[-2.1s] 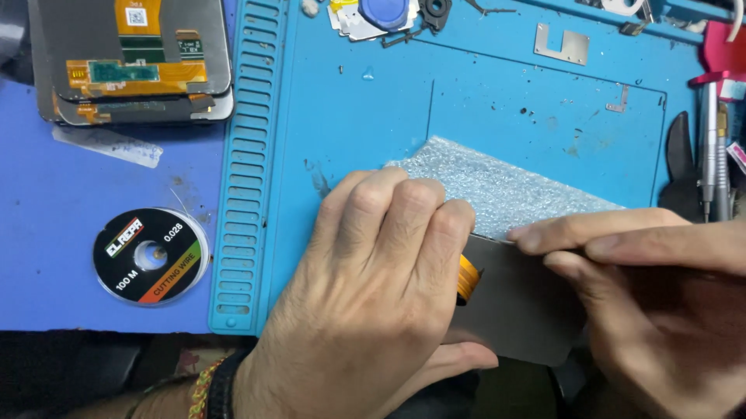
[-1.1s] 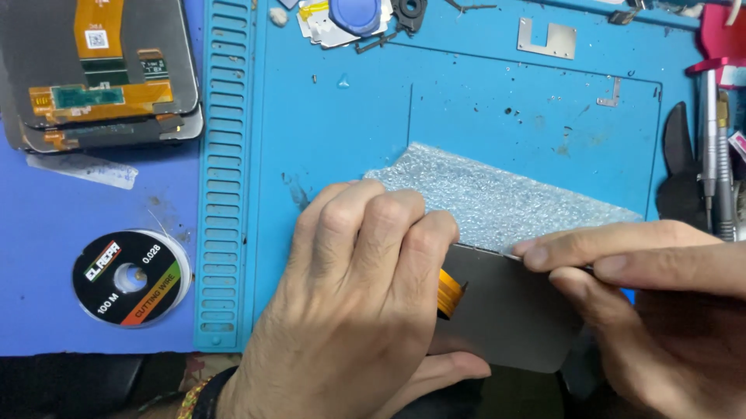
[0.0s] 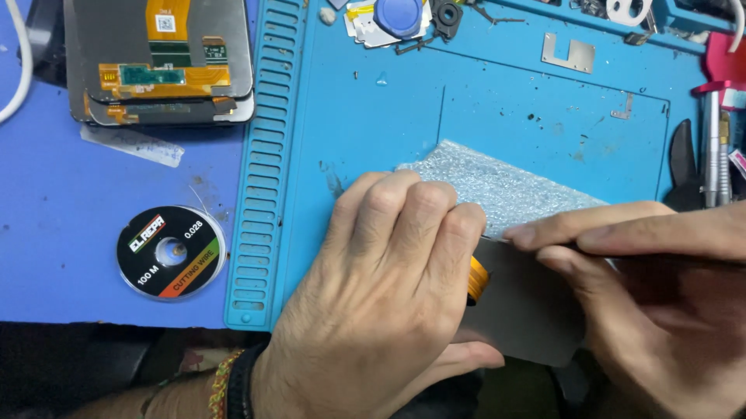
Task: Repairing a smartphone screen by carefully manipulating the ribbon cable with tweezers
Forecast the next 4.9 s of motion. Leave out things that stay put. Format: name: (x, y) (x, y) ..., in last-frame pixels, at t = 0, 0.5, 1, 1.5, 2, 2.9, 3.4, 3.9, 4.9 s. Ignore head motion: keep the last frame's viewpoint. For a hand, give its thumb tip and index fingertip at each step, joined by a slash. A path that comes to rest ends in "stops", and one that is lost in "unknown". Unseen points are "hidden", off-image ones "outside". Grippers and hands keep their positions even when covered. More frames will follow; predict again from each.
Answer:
grey phone screen with black ribbon cable: (501, 297) (504, 300) (502, 301) (491, 287) (470, 274) (466, 272) (471, 275) stops
black tweezers: (624, 256) (640, 265) (640, 259) (646, 255) (609, 238) (574, 244) (586, 250) (585, 246) (596, 242)
left hand: (506, 379)/(462, 221) (506, 379)/(467, 223) (509, 380)/(469, 218) (504, 341)/(504, 272) (484, 305)/(489, 291) (489, 280)/(481, 270) (494, 287)/(482, 279) stops
right hand: (546, 240)/(571, 246) (555, 247)/(581, 248) (556, 249)/(606, 236) (567, 247)/(610, 236) (540, 225)/(533, 232) (536, 245)/(524, 243) (537, 242)/(520, 237) (547, 247)/(549, 240) (541, 235)/(521, 231)

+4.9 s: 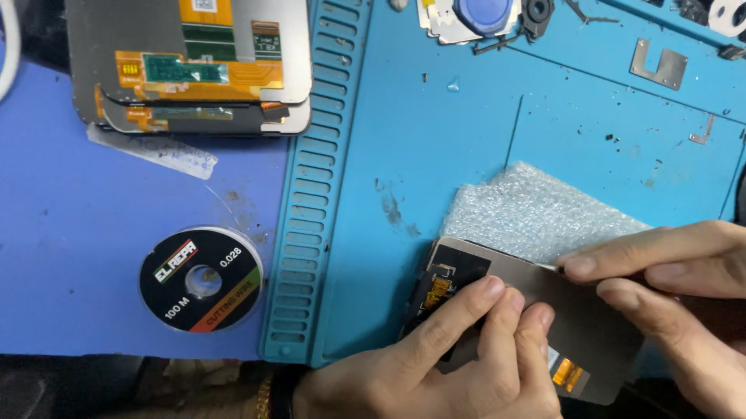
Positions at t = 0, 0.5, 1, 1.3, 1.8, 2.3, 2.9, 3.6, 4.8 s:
grey phone screen with black ribbon cable: (528, 322) (522, 321) (525, 321) (521, 323) (517, 326) (505, 325) stops
black tweezers: (659, 287) (649, 281) (652, 278) (642, 272) (632, 271) (608, 253) (624, 256) (632, 262) (598, 250)
left hand: (552, 335)/(542, 327) (542, 336)/(538, 328) (544, 342)/(543, 324) (526, 341)/(534, 325) (517, 329)/(534, 319) (505, 345)/(515, 340) (512, 335)/(519, 337) (514, 330)/(521, 326) (507, 332)/(516, 326)
right hand: (595, 271)/(569, 262) (587, 269)/(569, 264) (591, 264)/(576, 267) (586, 256)/(593, 272) (570, 251)/(549, 255) (542, 236)/(527, 241) (565, 238)/(547, 250) (595, 255)/(639, 257) (532, 233)/(511, 237)

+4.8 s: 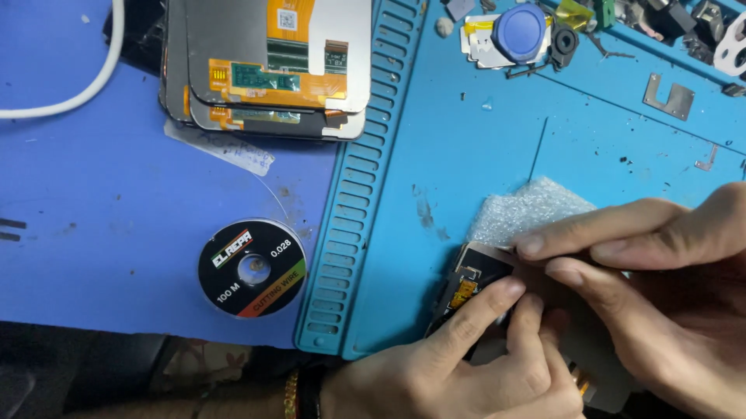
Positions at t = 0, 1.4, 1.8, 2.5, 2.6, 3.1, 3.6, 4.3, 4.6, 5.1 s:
grey phone screen with black ribbon cable: (542, 331) (558, 331) (554, 332) (597, 362) (626, 376) (618, 377) (587, 366) (593, 380) (593, 378) (587, 374)
black tweezers: (624, 265) hidden hidden (732, 333) (745, 339) (745, 347) (717, 343) outside outside (737, 332)
left hand: (543, 334)/(550, 330) (574, 355)/(558, 359) (581, 347)/(560, 363) (611, 396)/(616, 394) outside/(621, 386) (528, 404)/(568, 242) (486, 404)/(560, 243) (495, 398)/(531, 299) (494, 396)/(531, 302) (484, 396)/(526, 299)

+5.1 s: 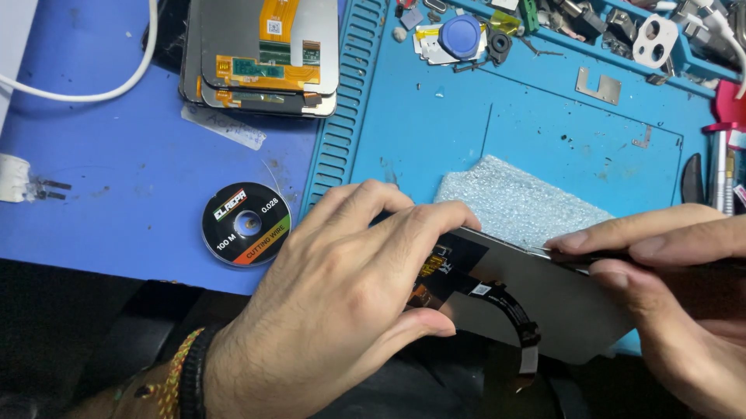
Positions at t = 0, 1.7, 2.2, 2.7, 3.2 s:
grey phone screen with black ribbon cable: (525, 293) (522, 299) (524, 302) (529, 309) (533, 304)
black tweezers: (655, 261) hidden hidden (631, 247) (639, 257)

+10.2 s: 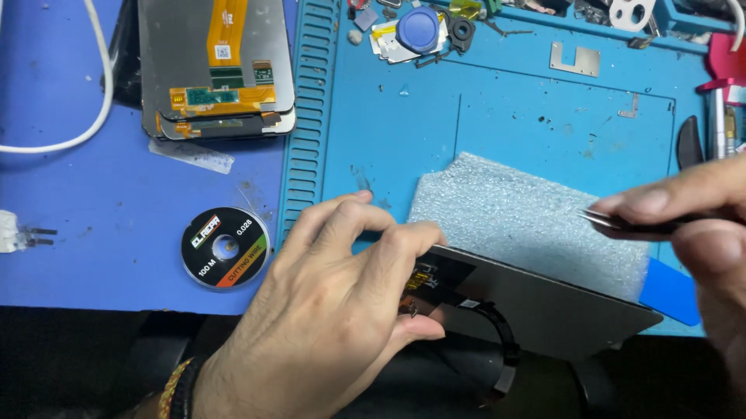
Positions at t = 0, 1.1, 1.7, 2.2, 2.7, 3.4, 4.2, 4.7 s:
grey phone screen with black ribbon cable: (525, 305) (534, 304) (528, 302) (524, 295) (524, 308) (567, 339) (583, 325) (533, 291)
black tweezers: (670, 223) (684, 289) (683, 278) (679, 267) (676, 255) outside (745, 307) outside
left hand: (439, 328)/(432, 241) (459, 323)/(435, 238) (453, 326)/(431, 237) (458, 321)/(432, 233) (453, 341)/(435, 243) (466, 406)/(429, 294) (605, 304)/(598, 183) (508, 262)/(515, 197)
right hand: (689, 217)/(637, 200) (675, 292)/(678, 277) (654, 287)/(643, 283) unknown

